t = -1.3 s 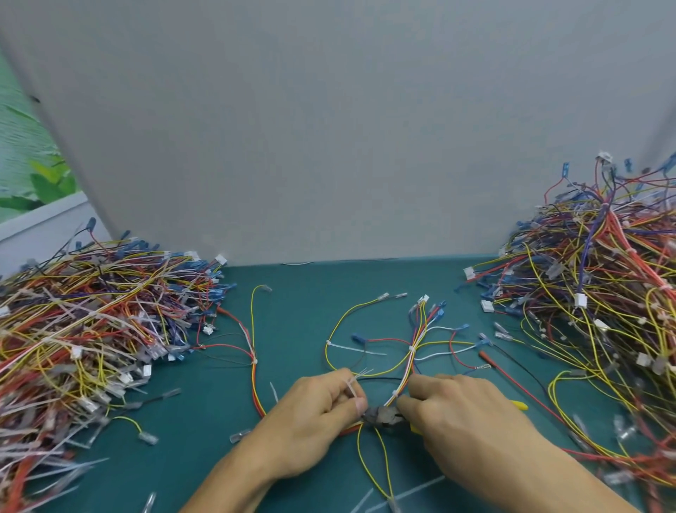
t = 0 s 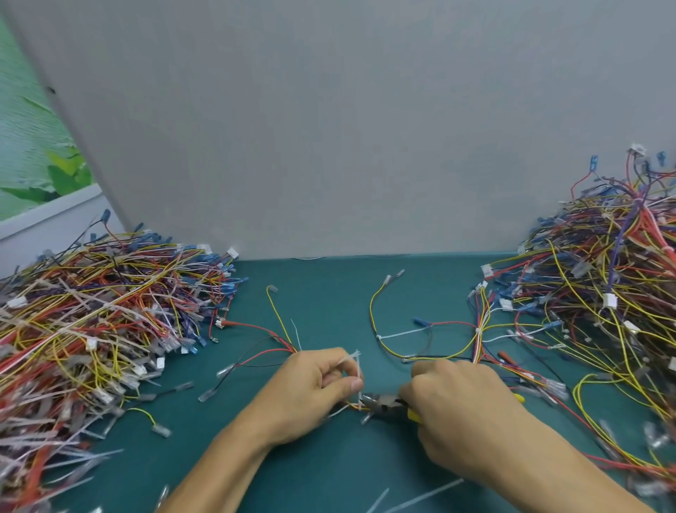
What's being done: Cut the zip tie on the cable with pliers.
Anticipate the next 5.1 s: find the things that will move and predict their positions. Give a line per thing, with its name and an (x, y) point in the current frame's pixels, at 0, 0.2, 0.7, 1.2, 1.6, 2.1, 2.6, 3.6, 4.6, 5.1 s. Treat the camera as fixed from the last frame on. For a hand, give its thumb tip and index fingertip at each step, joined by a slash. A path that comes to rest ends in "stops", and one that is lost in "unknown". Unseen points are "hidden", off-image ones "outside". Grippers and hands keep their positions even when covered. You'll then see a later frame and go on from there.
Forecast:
yellow-handled cutting pliers: (399, 408) (396, 407) (386, 409) (336, 355) (327, 351) (321, 348) (320, 351) (425, 346) (426, 350) (428, 355)
multicolored wire harness: (357, 407) (356, 407) (349, 404) (336, 391) (333, 387) (329, 381) (327, 379) (390, 406) (394, 410) (394, 410)
white zip tie tail: (404, 333) (404, 333) (404, 333) (404, 333) (404, 333) (404, 333) (404, 333) (415, 327) (376, 310) (392, 290)
bunch of white zip tie tails: (357, 365) (357, 365) (349, 354) (283, 311) (289, 335) (287, 332) (287, 331) (398, 326) (342, 289) (345, 288)
left hand: (359, 379)/(356, 387) (358, 378)/(355, 387) (356, 362)/(346, 377) (294, 344)/(296, 322) (301, 338)/(300, 351) (300, 335)/(300, 348) (301, 335)/(300, 349) (397, 330)/(384, 329) (376, 311)/(359, 300) (388, 318)/(365, 304)
right hand: (418, 402)/(408, 391) (414, 397)/(404, 387) (413, 399)/(400, 394) (349, 357)/(349, 354) (339, 352)/(337, 353) (340, 343)/(334, 341) (337, 348)/(315, 338) (440, 345)/(430, 336) (446, 351)/(428, 339) (448, 359)/(436, 347)

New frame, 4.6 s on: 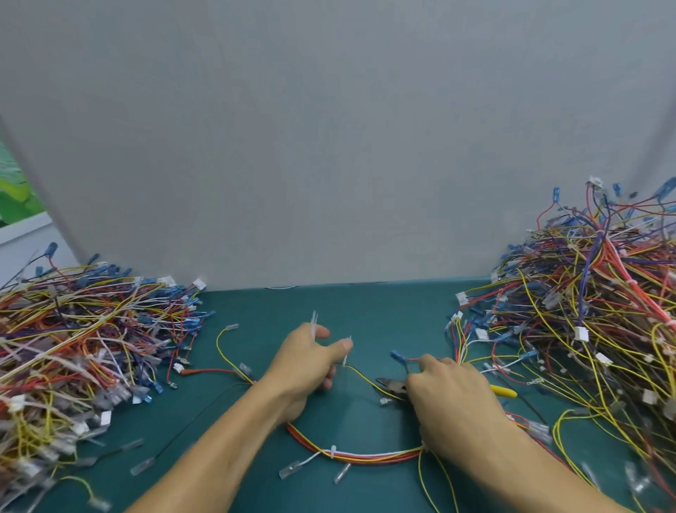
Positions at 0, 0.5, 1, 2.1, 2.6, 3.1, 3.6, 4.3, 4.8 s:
yellow-handled cutting pliers: (402, 388) (404, 394) (409, 377) (388, 377) (386, 375) (408, 368) (429, 352) (449, 345) (512, 310)
multicolored wire harness: (370, 458) (370, 459) (372, 458) (370, 459) (370, 457) (380, 460) (380, 460) (371, 456) outside
white zip tie tail: (346, 352) (363, 330) (349, 326) (348, 330) (350, 330) (365, 335) hidden hidden hidden
bunch of white zip tie tails: (314, 324) (316, 323) hidden hidden hidden (349, 373) hidden hidden hidden
left hand: (349, 348)/(332, 335) (362, 355)/(338, 340) (356, 349)/(376, 353) (358, 351)/(375, 353) (358, 352)/(377, 354) (352, 358)/(340, 394) (336, 408)/(318, 384) (279, 381)/(273, 382) (296, 332)/(282, 303)
right hand: (422, 389)/(404, 376) (425, 398)/(413, 384) (433, 379)/(440, 383) (402, 371)/(416, 378) (404, 368)/(414, 371) (412, 372)/(422, 369) (444, 366)/(447, 347) (451, 362)/(448, 353) (463, 319)/(460, 300)

